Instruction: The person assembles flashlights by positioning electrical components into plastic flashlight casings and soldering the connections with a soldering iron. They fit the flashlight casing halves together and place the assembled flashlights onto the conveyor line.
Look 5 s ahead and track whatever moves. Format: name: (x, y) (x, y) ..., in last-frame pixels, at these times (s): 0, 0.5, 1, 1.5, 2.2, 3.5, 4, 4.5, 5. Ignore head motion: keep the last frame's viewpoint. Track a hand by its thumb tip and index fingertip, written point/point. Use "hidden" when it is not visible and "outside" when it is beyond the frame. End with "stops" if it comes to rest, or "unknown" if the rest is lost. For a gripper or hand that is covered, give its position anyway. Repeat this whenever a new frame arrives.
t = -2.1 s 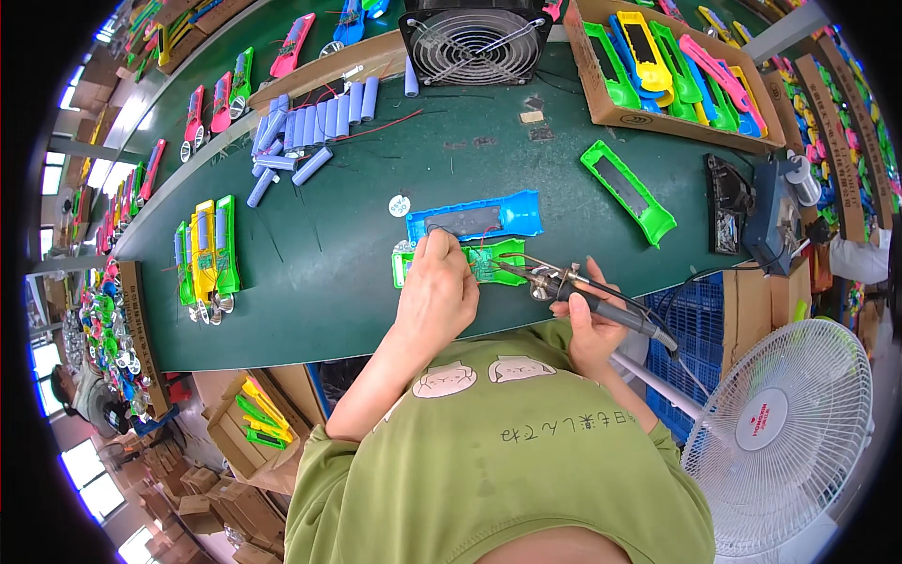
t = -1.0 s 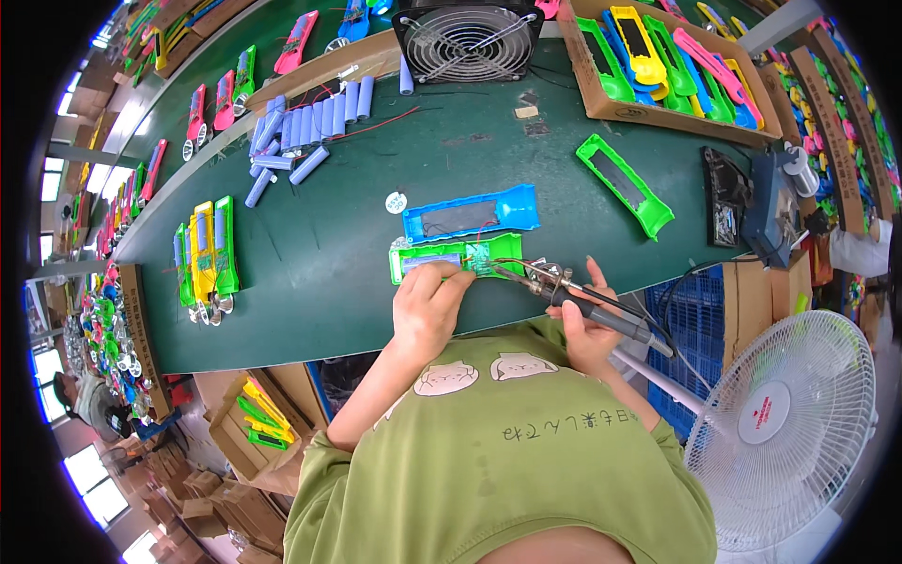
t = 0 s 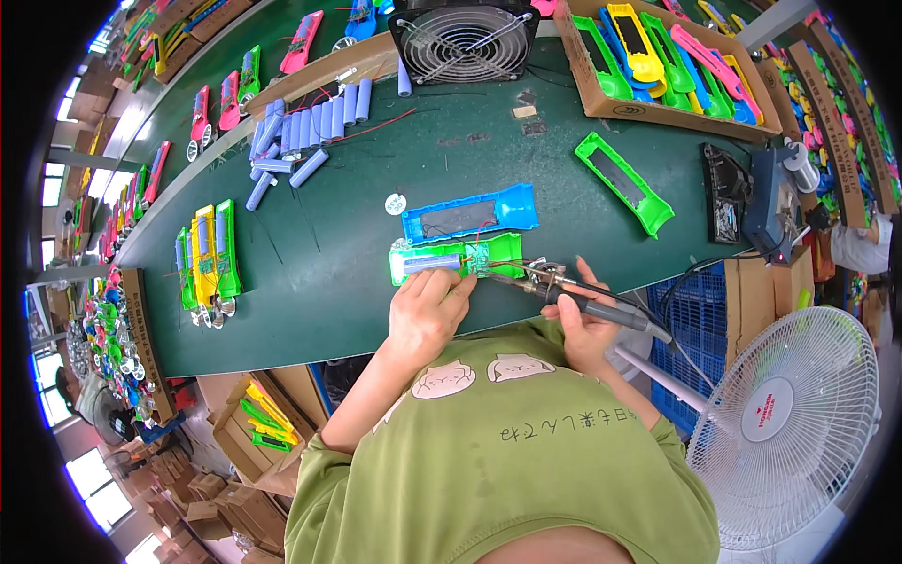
soldering iron: (585, 302) (596, 263) (528, 206) (520, 204) (520, 200) (677, 237) (678, 237) (667, 242) (535, 232)
left hand: (458, 297)/(474, 277) (413, 243)/(418, 222) (417, 230)/(418, 225) (417, 228)/(417, 224) (420, 228)/(416, 226) (404, 210)/(411, 193) (398, 224)/(405, 204) (450, 191)/(437, 184) (369, 232)/(369, 230)
right hand: (562, 299)/(567, 285) (563, 260)/(566, 244) (504, 210)/(506, 203) (494, 208)/(495, 202) (500, 202)/(498, 199) (655, 228)/(681, 213) (653, 226)/(679, 211) (638, 235)/(669, 219) (507, 234)/(514, 208)

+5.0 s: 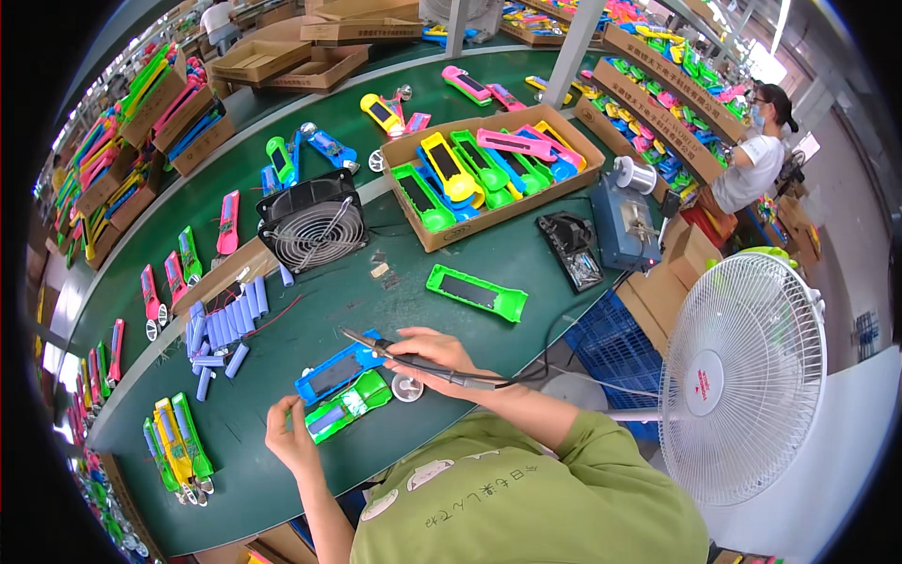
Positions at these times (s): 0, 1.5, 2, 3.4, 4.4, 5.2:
soldering iron: (416, 362) (374, 343) (396, 341) (542, 306) (557, 302) (553, 320)
blue casing half with solar panel: (340, 369) (340, 369) (340, 369) (340, 369) (336, 391) (213, 171)
green casing half with battery and circuit board: (347, 406) (347, 406) (347, 406) (347, 406) (352, 406) (229, 165)
left hand: (298, 402)/(297, 400) (310, 389)/(313, 392) (308, 387)/(305, 389) (308, 390)/(309, 389) (343, 425)/(311, 411) (233, 188)/(207, 196)
right hand: (396, 372)/(392, 351) (357, 356)/(356, 350) (371, 354)/(371, 349) (521, 304)/(532, 283) (544, 295)/(548, 286) (542, 314)/(549, 298)

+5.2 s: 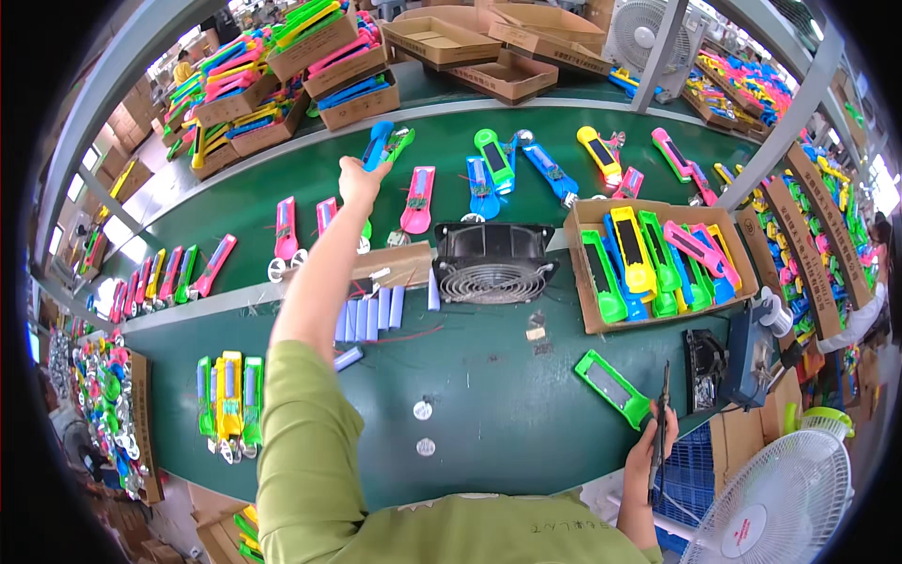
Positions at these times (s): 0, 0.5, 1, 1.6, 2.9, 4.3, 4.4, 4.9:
soldering iron: (660, 430) (659, 432) (648, 430) (629, 429) (532, 437) (564, 455) (564, 457) (551, 453)
blue casing half with solar panel: (376, 147) (409, 172) stops
green casing half with battery and circuit board: (396, 147) (430, 176) stops
green casing half with solar panel: (613, 388) (613, 388) (613, 388) (608, 388) (480, 447) (491, 446) stops
pink casing half with battery and circuit board: (419, 199) (430, 197) (488, 369) (458, 477) stops
left hand: (391, 171)/(358, 166) (424, 211)/(435, 206) (425, 371)/(459, 318) (483, 475)/(485, 465) (446, 441)/(446, 441) (440, 439)/(438, 439) (444, 446)/(440, 446) (472, 475)/(486, 468)
right hand: (654, 421)/(665, 409) (651, 423)/(665, 412) (637, 420)/(650, 413) (618, 419)/(629, 408) (522, 437)/(522, 432) (534, 462)/(554, 436) (532, 463)/(553, 437) (526, 464)/(548, 433)

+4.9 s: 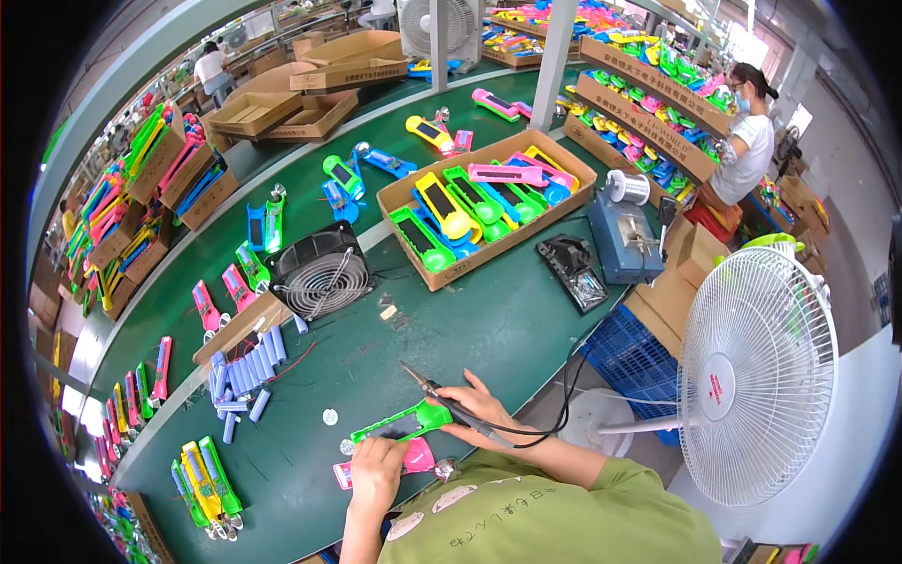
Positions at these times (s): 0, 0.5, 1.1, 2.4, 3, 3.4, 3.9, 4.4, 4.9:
soldering iron: (458, 409) (472, 406) (477, 395) (444, 429) (464, 394) (457, 394) (440, 430) (431, 441) (451, 408)
green casing half with solar panel: (402, 424) (399, 428) (370, 409) stops
pink casing half with battery and circuit board: (385, 464) (385, 464) (385, 464) (385, 464) (385, 464) (385, 464) (385, 464) (382, 461) (379, 445)
left hand: (402, 458)/(409, 446) (413, 457)/(414, 448) (387, 434)/(389, 432) (385, 433)/(385, 432) (383, 431)/(383, 432) (384, 432)/(382, 433) (384, 432)/(384, 432) (384, 448)/(383, 438) (396, 450)/(392, 442)
right hand: (444, 429)/(440, 391) (450, 422)/(444, 390) (457, 412)/(457, 394) (431, 451)/(426, 415) (452, 398)/(454, 390) (445, 399)/(446, 392) (431, 456)/(424, 420) (428, 464)/(406, 422) (436, 441)/(424, 411)

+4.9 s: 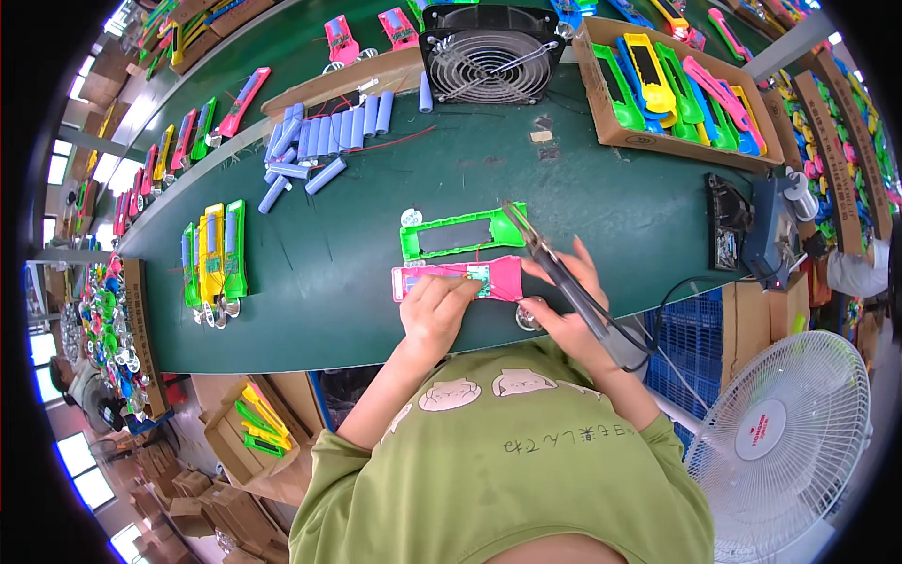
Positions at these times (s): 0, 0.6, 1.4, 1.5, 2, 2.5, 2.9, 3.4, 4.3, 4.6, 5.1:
soldering iron: (564, 279) (576, 318) (577, 317) (581, 318) (586, 323) (580, 327) (585, 330) (581, 328) (621, 315) (649, 300) (732, 230)
green casing half with solar panel: (464, 233) (464, 233) (464, 233) (464, 233) (464, 233) (464, 233) (464, 233) (464, 233) (464, 233) (463, 231) (447, 243)
left hand: (467, 292)/(473, 283) (464, 292)/(461, 289) (462, 288)/(461, 286) (463, 288)/(462, 285) (461, 288)/(460, 280) (404, 315)/(402, 299) (460, 303)/(469, 291) (460, 312)/(471, 294) (432, 270)/(439, 246) (398, 240)/(405, 221) (411, 276)/(382, 256)
right hand: (524, 307)/(533, 267) (554, 321)/(564, 304) (553, 317)/(562, 297) (554, 319)/(564, 300) (558, 321)/(570, 306) (551, 323)/(562, 308) (557, 328)/(568, 311) (549, 324)/(560, 310) (604, 311)/(614, 294) (639, 295)/(653, 275) (717, 220)/(731, 204)

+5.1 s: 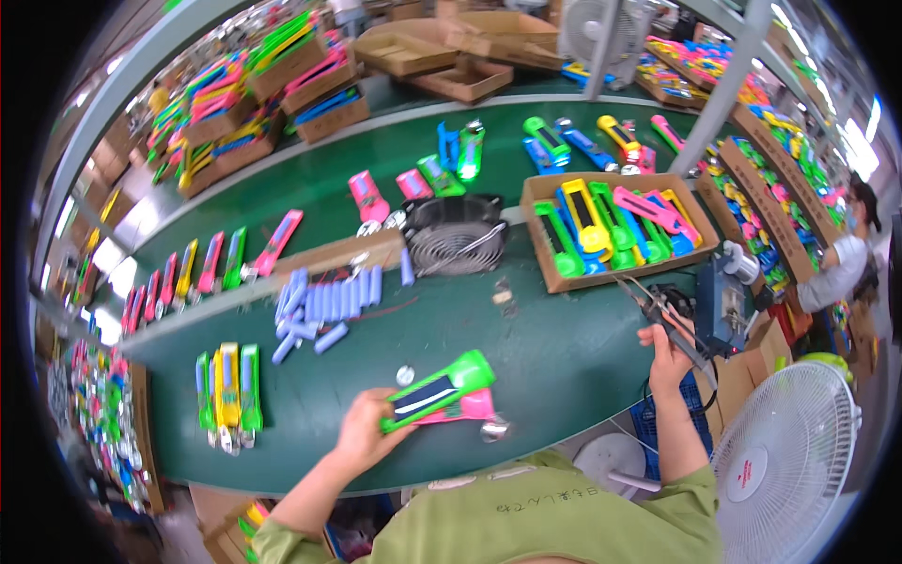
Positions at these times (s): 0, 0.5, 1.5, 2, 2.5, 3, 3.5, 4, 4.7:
soldering iron: (671, 329) (680, 223) (712, 265) (566, 399) (604, 378) (617, 230) (637, 221) (547, 385) (542, 434)
green casing half with solar panel: (435, 392) (379, 137) (407, 152) (407, 152) (407, 152) (407, 152) (407, 152) hidden hidden
pink casing half with battery and circuit board: (451, 409) (399, 138) (420, 155) (420, 155) (420, 155) (420, 155) (420, 155) hidden hidden
pink casing half with battery and circuit board: (414, 186) (414, 186) (414, 184) (459, 438) stops
pink casing half with solar panel: (648, 209) (645, 210) (656, 232) (511, 374) (551, 342) (562, 339) stops
yellow casing half with solar panel: (585, 217) (585, 217) (585, 217) (585, 217) (585, 217) (583, 211) (587, 211) (487, 388) (477, 410)
green casing half with solar panel: (613, 219) (613, 219) (613, 219) (613, 219) (613, 219) (604, 204) (597, 198) (496, 357) (498, 361)
left hand: (408, 419)/(385, 404) (391, 159)/(368, 156) (367, 214)/(373, 176) (451, 456)/(446, 418) (486, 418)/(496, 408) (449, 417)/(454, 409) (450, 417)/(457, 409) (444, 423)/(447, 412) (428, 409)/(428, 408)
right hand: (656, 326)/(665, 308) (663, 218)/(668, 202) (681, 252)/(683, 233) (555, 392)/(559, 374) (584, 365)/(596, 350) (594, 231)/(613, 192) (621, 226)/(617, 209) (537, 375)/(536, 360) (518, 438)/(520, 426)

